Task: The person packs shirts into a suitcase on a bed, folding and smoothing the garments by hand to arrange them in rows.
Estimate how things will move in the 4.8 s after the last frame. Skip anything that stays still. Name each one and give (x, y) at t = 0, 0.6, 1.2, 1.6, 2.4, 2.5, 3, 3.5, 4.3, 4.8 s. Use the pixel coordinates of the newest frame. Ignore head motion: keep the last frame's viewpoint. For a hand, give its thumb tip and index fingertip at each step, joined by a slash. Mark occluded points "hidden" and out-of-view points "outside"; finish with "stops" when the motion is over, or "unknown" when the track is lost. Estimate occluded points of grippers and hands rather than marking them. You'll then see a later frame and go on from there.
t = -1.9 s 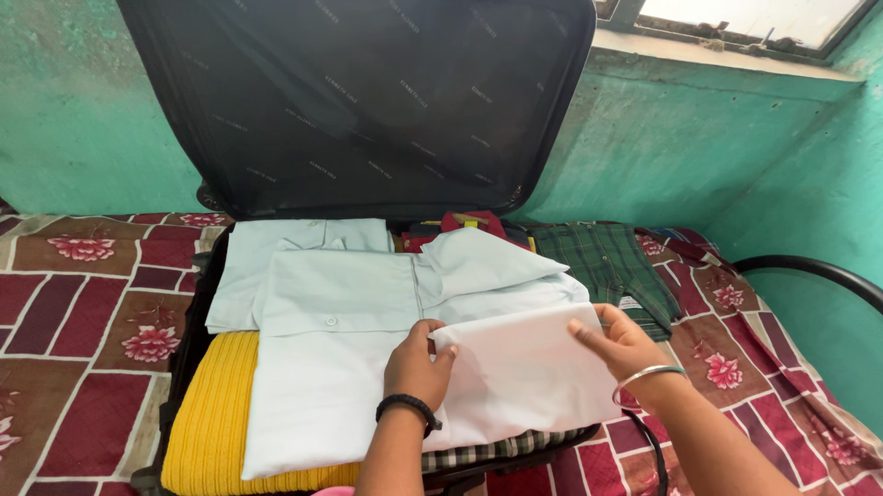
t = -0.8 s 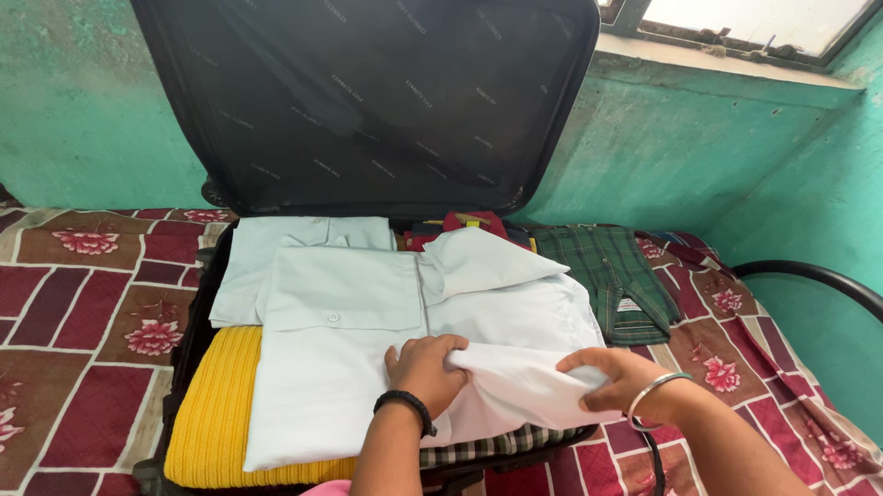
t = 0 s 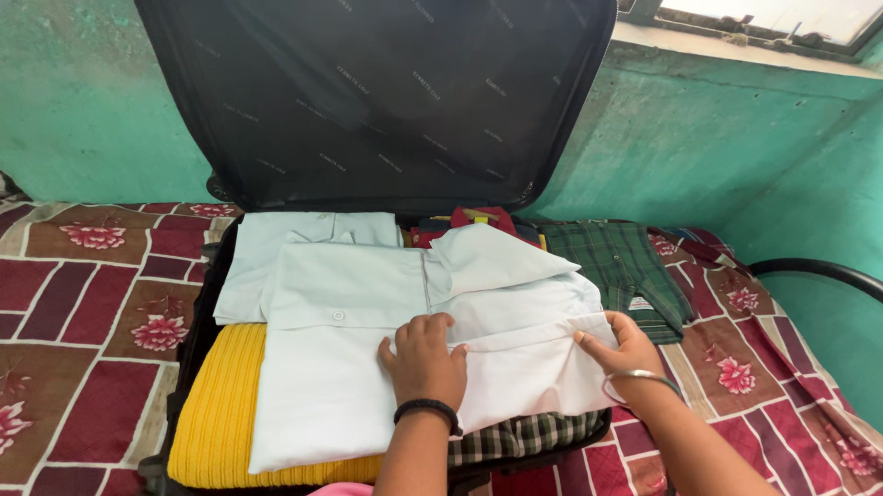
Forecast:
left hand: (464, 348)/(449, 322) (480, 352)/(474, 327) (524, 391)/(484, 333) (506, 372)/(485, 331) (509, 378)/(483, 327) (511, 341)/(487, 311) (461, 280)/(437, 266) (478, 301)/(473, 285) (472, 318)/(474, 322) (472, 309)/(472, 289)
right hand: (577, 336)/(587, 323) (555, 338)/(567, 307) (552, 365)/(572, 327) (595, 369)/(591, 365) (538, 364)/(546, 328) (548, 337)/(562, 311) (519, 243)/(543, 251) (559, 256)/(549, 270) (588, 322)/(604, 327) (594, 289)/(585, 279)

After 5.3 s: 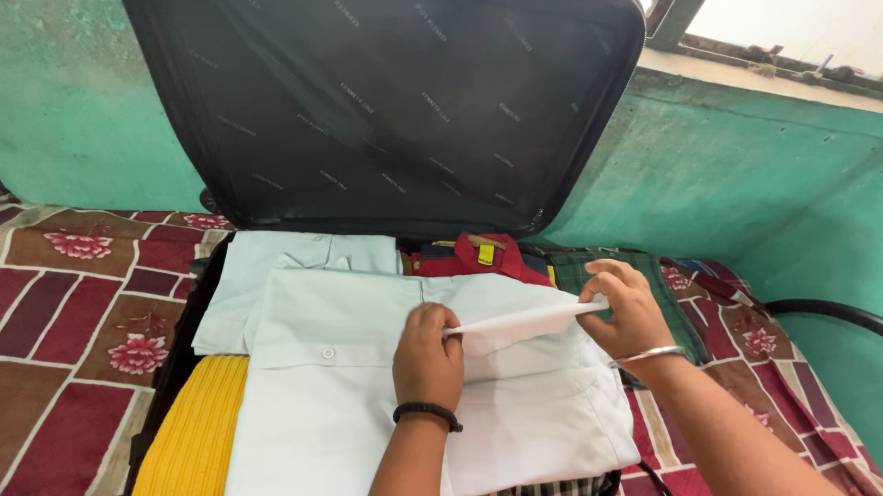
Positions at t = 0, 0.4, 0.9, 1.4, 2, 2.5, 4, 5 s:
left hand: (452, 334)/(450, 323) (454, 351)/(463, 326) (465, 329)/(460, 324) (468, 334)/(447, 309) (465, 340)/(452, 311) (465, 333)/(449, 306) (491, 345)/(475, 310) (531, 368)/(502, 321)
right hand: (583, 309)/(587, 295) (583, 308)/(585, 296) (609, 311)/(593, 307) (567, 324)/(566, 329) (573, 284)/(573, 280) (601, 289)/(588, 293) (520, 325)/(528, 289) (611, 366)/(602, 370)

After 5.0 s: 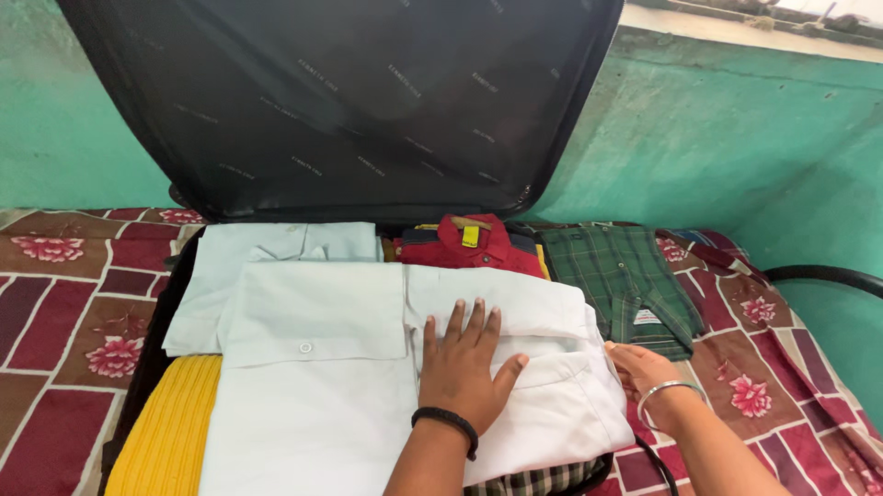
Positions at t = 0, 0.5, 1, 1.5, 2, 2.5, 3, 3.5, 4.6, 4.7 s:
white collared shirt: (414, 376) (416, 382) (416, 378) (414, 379) (412, 385) (420, 384) (481, 375) (496, 377) stops
left hand: (524, 356)/(493, 308) (517, 375)/(494, 320) (522, 371)/(496, 316) (524, 374)/(494, 319) (445, 321)/(429, 286) (278, 366)/(227, 362) (420, 323)/(408, 303) (429, 358)/(402, 325) (449, 359)/(426, 322) (439, 347)/(415, 316)
right hand: (610, 349)/(602, 353) (618, 339)/(637, 326) (572, 285)/(578, 255) (560, 288)/(565, 258) (477, 351)/(471, 317) (367, 378)/(390, 334) (433, 304)/(405, 323) (491, 350)/(487, 336) (483, 382)/(509, 331) (462, 368)/(480, 316)

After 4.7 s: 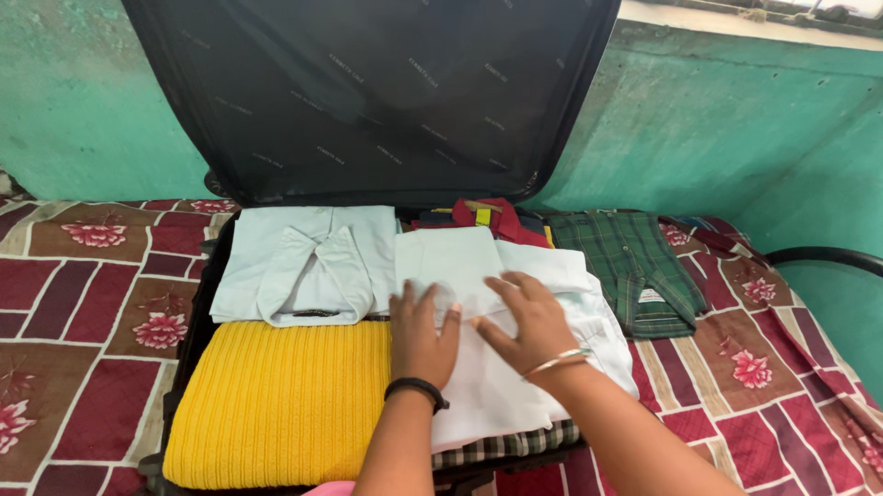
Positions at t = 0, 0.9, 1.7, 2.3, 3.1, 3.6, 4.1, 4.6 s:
white collared shirt: (508, 335) (516, 335) (597, 328) (590, 330) (608, 312) (620, 309) (520, 336) (513, 350)
left hand: (457, 311)/(434, 286) (419, 282)/(432, 284) (569, 358)/(551, 308) (578, 357)/(554, 319) (524, 324)/(516, 309) (512, 299)/(521, 293) (468, 294)/(457, 262) (480, 313)/(474, 320)
right hand: (479, 326)/(494, 280) (463, 345)/(486, 294) (631, 304)/(621, 285) (576, 323)/(591, 294) (614, 308)/(617, 283) (661, 293)/(630, 257) (596, 310)/(555, 304) (563, 318)/(555, 315)

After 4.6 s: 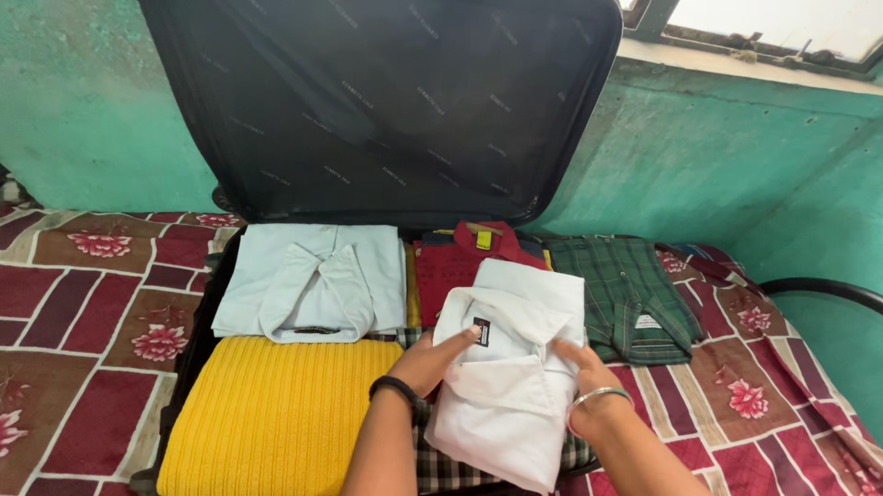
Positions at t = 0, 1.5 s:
left hand: (476, 333)/(470, 341) (441, 357)/(424, 315)
right hand: (557, 341)/(549, 338) (597, 390)/(588, 378)

